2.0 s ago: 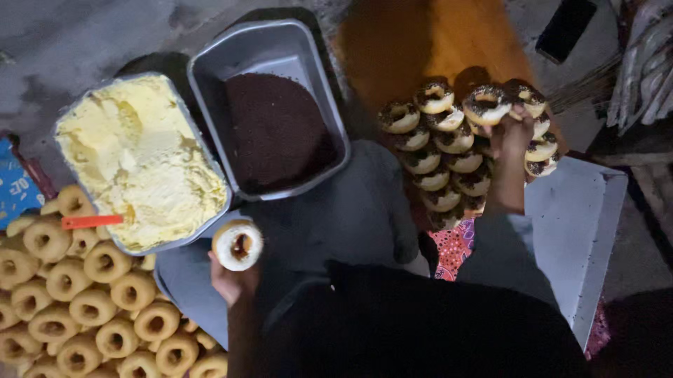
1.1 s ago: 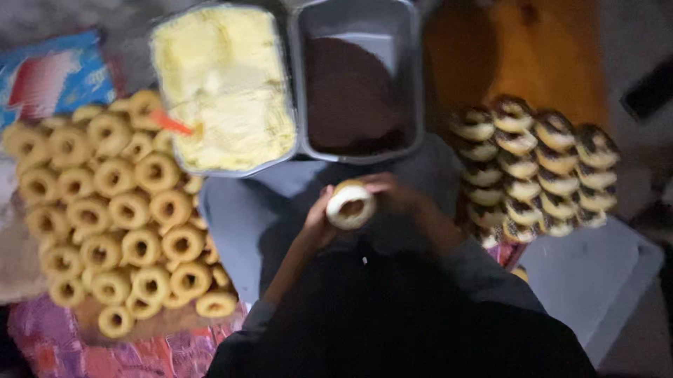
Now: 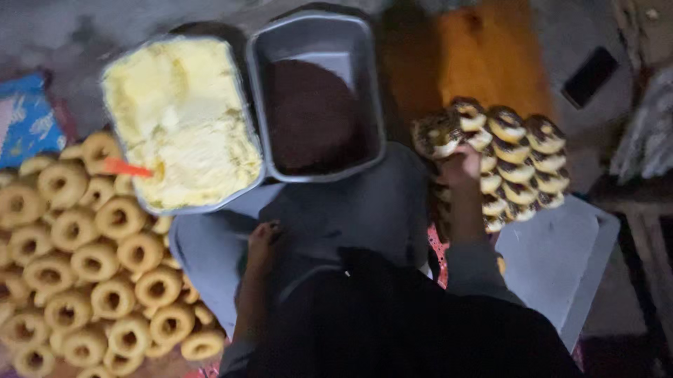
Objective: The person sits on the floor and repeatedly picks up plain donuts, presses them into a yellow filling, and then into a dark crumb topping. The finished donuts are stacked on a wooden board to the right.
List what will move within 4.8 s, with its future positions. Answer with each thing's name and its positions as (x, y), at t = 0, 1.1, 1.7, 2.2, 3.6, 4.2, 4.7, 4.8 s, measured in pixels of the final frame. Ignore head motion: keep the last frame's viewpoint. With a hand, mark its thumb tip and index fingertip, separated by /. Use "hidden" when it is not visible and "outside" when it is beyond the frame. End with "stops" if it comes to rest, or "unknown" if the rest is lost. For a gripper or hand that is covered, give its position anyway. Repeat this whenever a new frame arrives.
cream-coated ring donut: (437, 135) (494, 117) (486, 121) (495, 115) stops
golden ring donut: (171, 323) (171, 323) (171, 323) (171, 323) (255, 234) (179, 152) (170, 170) (169, 219)
golden ring donut: (128, 335) (128, 335) (128, 335) (128, 335) (242, 267) (191, 243) (198, 227) (192, 234)
left hand: (276, 229)/(278, 228) (272, 229)/(269, 224) (265, 233)/(261, 227) (266, 238)/(268, 230) (220, 281)/(201, 271) (151, 262)/(171, 235) (152, 250)/(175, 220) (151, 251)/(172, 220)
right hand: (457, 144)/(447, 137) (488, 147)/(521, 114) (472, 133)/(510, 107) (479, 113)/(514, 101) (252, 232)/(244, 218) (184, 182)/(165, 174) (174, 201)/(150, 192) (186, 233)/(160, 227)

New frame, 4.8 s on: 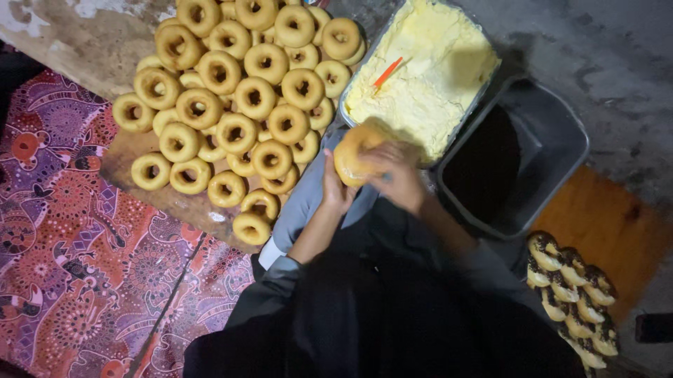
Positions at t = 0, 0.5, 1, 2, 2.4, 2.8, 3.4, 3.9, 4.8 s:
golden ring donut: (368, 147) (363, 159) (434, 174) (483, 164) (554, 253) (636, 331) stops
golden ring donut: (350, 166) (352, 170) (378, 174) (396, 203) (421, 220) (446, 244) (457, 267) (472, 164) (650, 317)
left hand: (325, 151)/(355, 146) (326, 154)/(354, 148) (352, 156)/(380, 153) (374, 185)/(394, 189) (401, 197)/(418, 205) (430, 218)/(443, 227) (445, 238)/(451, 252) (348, 178)/(363, 183) (354, 167)/(368, 173)
right hand: (378, 168)/(374, 149) (373, 179)/(371, 156) (412, 199)/(416, 181) (474, 180)/(481, 167) (563, 277)/(564, 267) (636, 348)/(643, 343) (522, 274)/(513, 260) (467, 164)/(477, 155) (644, 336)/(643, 331)

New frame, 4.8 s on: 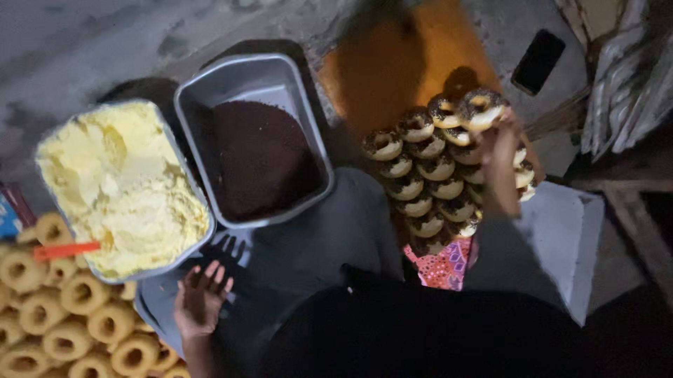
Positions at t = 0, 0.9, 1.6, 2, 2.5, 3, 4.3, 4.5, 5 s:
golden ring donut: outside outside outside outside outside outside (130, 258) (131, 239) (129, 295)
golden ring donut: (179, 374) (179, 374) (179, 374) (179, 374) (179, 374) (179, 374) (197, 301) (189, 290) (186, 281)
left hand: (180, 284)/(200, 268) (175, 282)/(201, 266) (172, 288)/(197, 272) (180, 284)/(193, 266) outside/(137, 376) outside (164, 314)/(176, 301) (158, 307)/(170, 289) (169, 299)/(176, 279)
right hand: (502, 117)/(500, 113) (490, 161)/(516, 127) (487, 172)/(516, 135) (403, 171)/(413, 154) (218, 303)/(198, 286) (175, 302)/(158, 276) (166, 269)/(142, 260) (156, 250)/(136, 247) (170, 289)/(143, 288)

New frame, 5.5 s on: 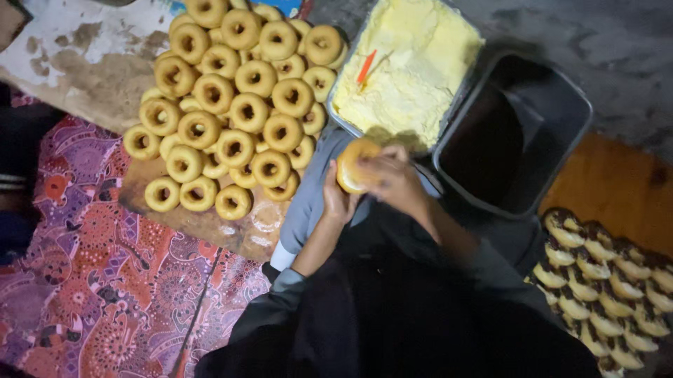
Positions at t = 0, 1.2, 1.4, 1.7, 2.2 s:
golden ring donut: (362, 161) (492, 174) (522, 195) (591, 218) (592, 209)
golden ring donut: (351, 173) (375, 200) (375, 200) (406, 211) (422, 237)
left hand: (330, 163)/(354, 155) (358, 183)/(377, 183) (360, 183)/(380, 184) (394, 190)/(414, 197) (427, 210)/(432, 213)
right hand: (368, 180)/(367, 157) (498, 185)/(500, 168) (538, 211)/(535, 194) (597, 231)/(607, 230) (460, 235)/(453, 215)

